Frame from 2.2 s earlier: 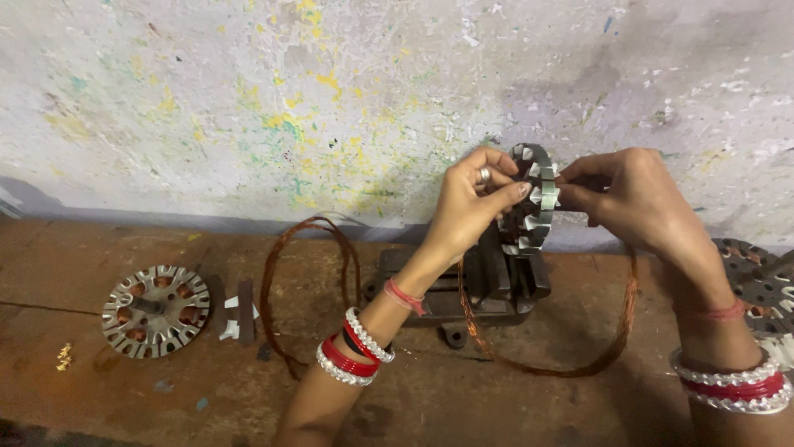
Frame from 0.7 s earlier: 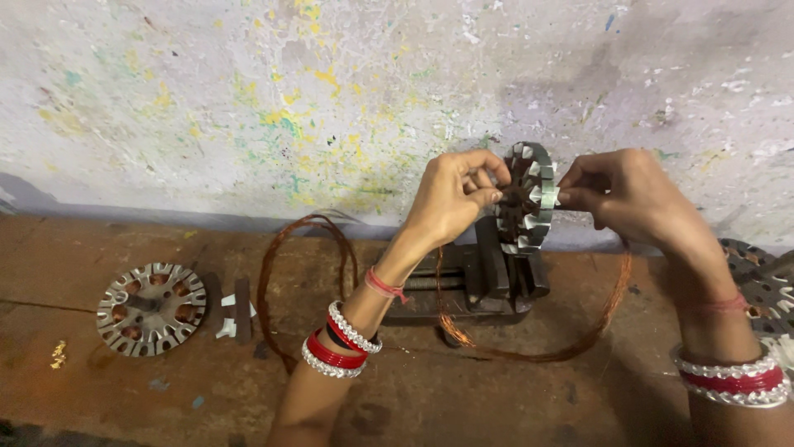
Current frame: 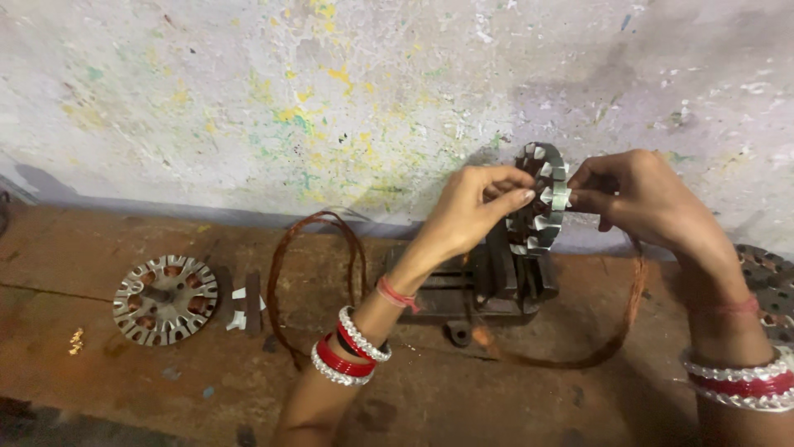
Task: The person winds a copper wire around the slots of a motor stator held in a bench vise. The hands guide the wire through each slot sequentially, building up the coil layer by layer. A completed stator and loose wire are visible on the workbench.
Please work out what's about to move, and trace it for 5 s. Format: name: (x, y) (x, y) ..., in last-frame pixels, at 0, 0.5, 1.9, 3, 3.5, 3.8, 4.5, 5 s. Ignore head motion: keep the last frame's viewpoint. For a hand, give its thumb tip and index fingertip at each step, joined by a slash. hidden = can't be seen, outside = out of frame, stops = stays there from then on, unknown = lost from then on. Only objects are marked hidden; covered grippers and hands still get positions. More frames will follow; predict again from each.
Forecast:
copper wire coil: (553, 288) (537, 274) (514, 280) (473, 245) (467, 228) (460, 211) (470, 236) (477, 242)
left hand: (526, 197)/(529, 185) (526, 194)/(524, 197) (500, 223)/(490, 220) (540, 261)/(540, 263) (495, 245)/(493, 263) (418, 222)/(412, 237) (483, 252)/(484, 217) (560, 277)/(544, 254)
right hand: (573, 202)/(574, 198) (570, 199)/(569, 194) (573, 212)/(578, 224) stops

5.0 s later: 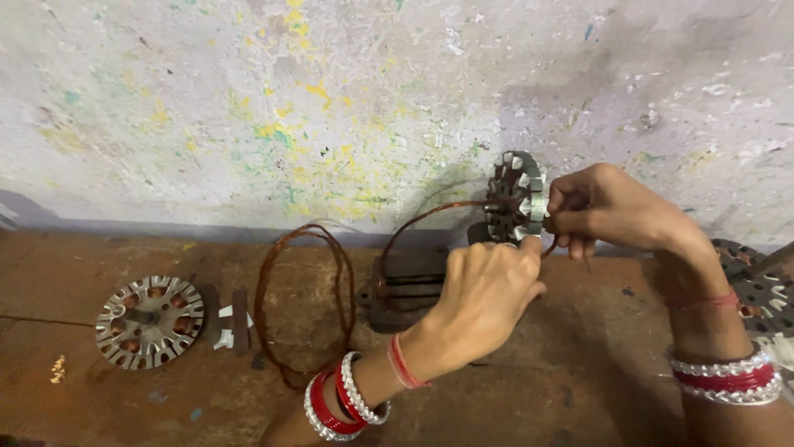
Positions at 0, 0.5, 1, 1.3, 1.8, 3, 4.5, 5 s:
copper wire coil: (459, 251) (456, 251) (453, 246) (453, 248) (450, 248) (451, 250) (437, 240) (435, 234)
left hand: (543, 284)/(526, 261) (537, 257)/(523, 262) (528, 237)/(526, 235) (518, 219)/(517, 212) (518, 220)/(516, 213) (513, 219)/(509, 213) (485, 217)/(485, 208) (483, 218)/(481, 209)
right hand: (555, 220)/(558, 229) (594, 195)/(593, 185) (566, 248)/(549, 224) (559, 225)/(548, 217) (558, 223)/(549, 211) (557, 220)/(549, 206) (567, 206)/(554, 196) (562, 201)/(550, 198)

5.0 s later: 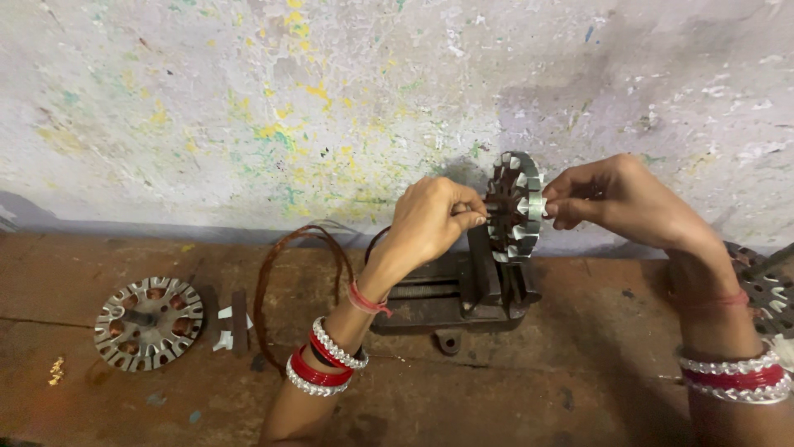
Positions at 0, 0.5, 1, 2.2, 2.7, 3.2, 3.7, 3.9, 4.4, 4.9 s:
copper wire coil: (434, 236) (432, 234) (435, 207) (436, 214) (447, 213) (445, 213) (444, 215) (445, 215) (436, 216) (434, 215)
left hand: (481, 221)/(480, 212) (481, 233)/(490, 211) (479, 236)/(485, 189) (477, 239)/(488, 202) (477, 236)/(485, 202) (478, 223)/(482, 228) (467, 216)/(461, 234) (464, 219)/(459, 237) (464, 241)/(453, 254) (458, 202)/(464, 217)
right hand: (559, 205)/(547, 202) (520, 194)/(540, 143) (504, 203)/(554, 120) (558, 193)/(555, 199) (549, 210)/(546, 212) (565, 178)/(556, 171) (536, 184)/(534, 179) (496, 213)/(505, 197) (500, 228)/(501, 208) (494, 227)/(495, 217)

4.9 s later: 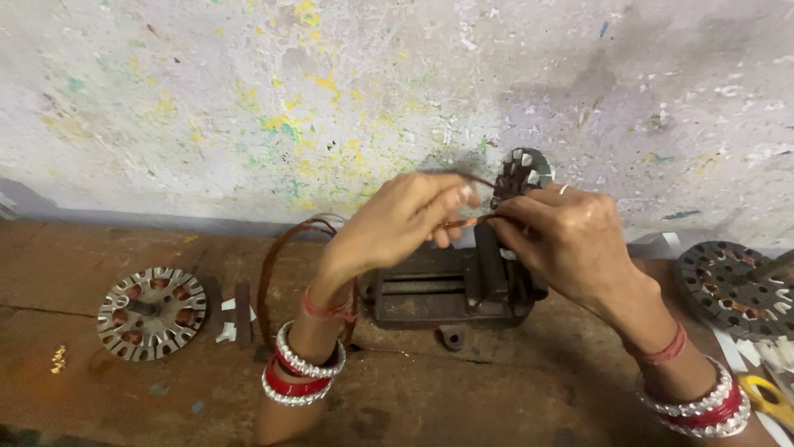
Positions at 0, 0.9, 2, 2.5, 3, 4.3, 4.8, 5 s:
copper wire coil: (440, 209) (458, 261) (526, 255) (523, 245) (524, 251) (522, 254) (528, 257) (529, 258)
left hand: (466, 195)/(471, 211) (511, 236)/(524, 213) (504, 199)/(511, 200) (507, 194)/(513, 182) (515, 196)/(520, 184) stops
right hand: (501, 221)/(502, 211) (547, 212)/(518, 225) (586, 198)/(574, 177) (568, 196)/(555, 174) (571, 196)/(562, 183) (565, 202)/(559, 189) (562, 196)/(564, 191) (560, 198)/(562, 192)

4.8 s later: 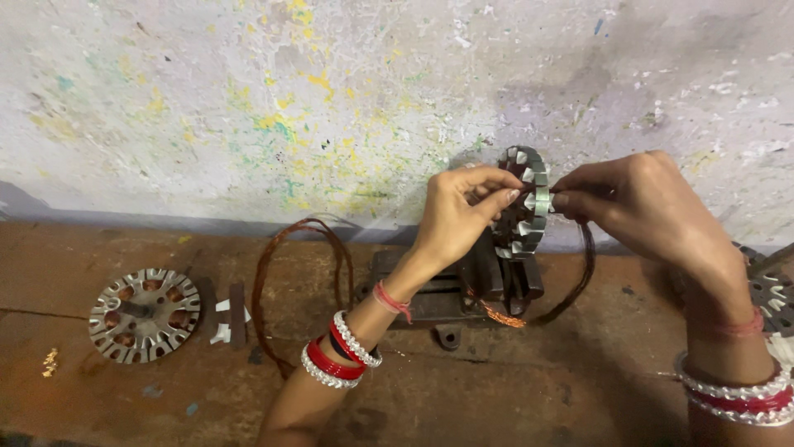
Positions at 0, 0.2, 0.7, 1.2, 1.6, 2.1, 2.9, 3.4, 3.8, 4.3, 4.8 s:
copper wire coil: (528, 256) (529, 256) (513, 256) (516, 263) (515, 269) (510, 273) (520, 276) (511, 268) (519, 270) (505, 268) (511, 274)
left hand: (513, 195)/(518, 185) (515, 194)/(521, 183) (516, 192)/(519, 182) (512, 196)/(514, 181) (506, 201)/(500, 189) (500, 203)/(496, 195) (505, 206)/(507, 190) (518, 198)/(518, 192) (515, 198)/(514, 189) (487, 195)/(492, 192) (501, 194)/(502, 197)
right hand: (563, 194)/(564, 190) (560, 196)/(562, 190) (565, 202)/(560, 186) (571, 205)/(563, 196) (564, 211)/(563, 204) (565, 213)/(561, 208) (565, 216)/(565, 213) (551, 218)/(552, 201) (557, 203)/(550, 204) (524, 191)/(526, 205) (545, 206)/(542, 219)

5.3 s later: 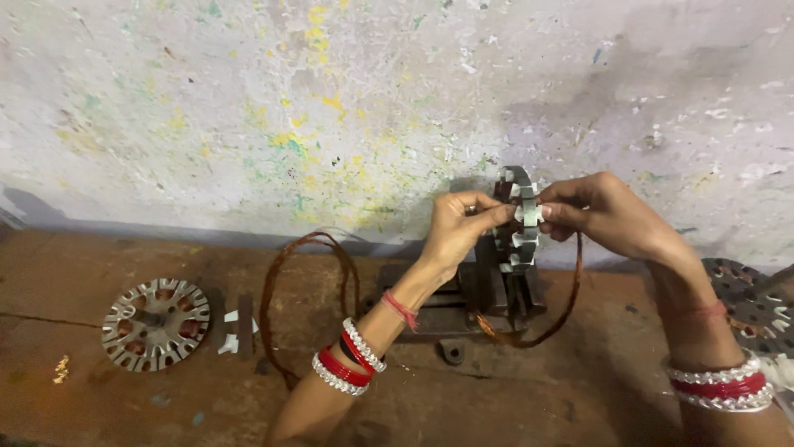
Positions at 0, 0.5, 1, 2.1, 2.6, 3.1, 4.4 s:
copper wire coil: (521, 283) (518, 271) (523, 268) (509, 280) (500, 270) (491, 265) (458, 229)
left hand: (509, 211)/(509, 215) (505, 209)/(506, 218) (501, 211)/(507, 211) (475, 241)/(481, 203) (560, 301)/(536, 290) (553, 297)/(537, 295) (407, 256)/(415, 237)
right hand: (545, 213)/(537, 210) (544, 211)/(539, 215) (547, 211)/(534, 209) (547, 223)/(551, 242) (543, 228)/(548, 248) (547, 229)/(542, 245) (548, 224)/(566, 248)

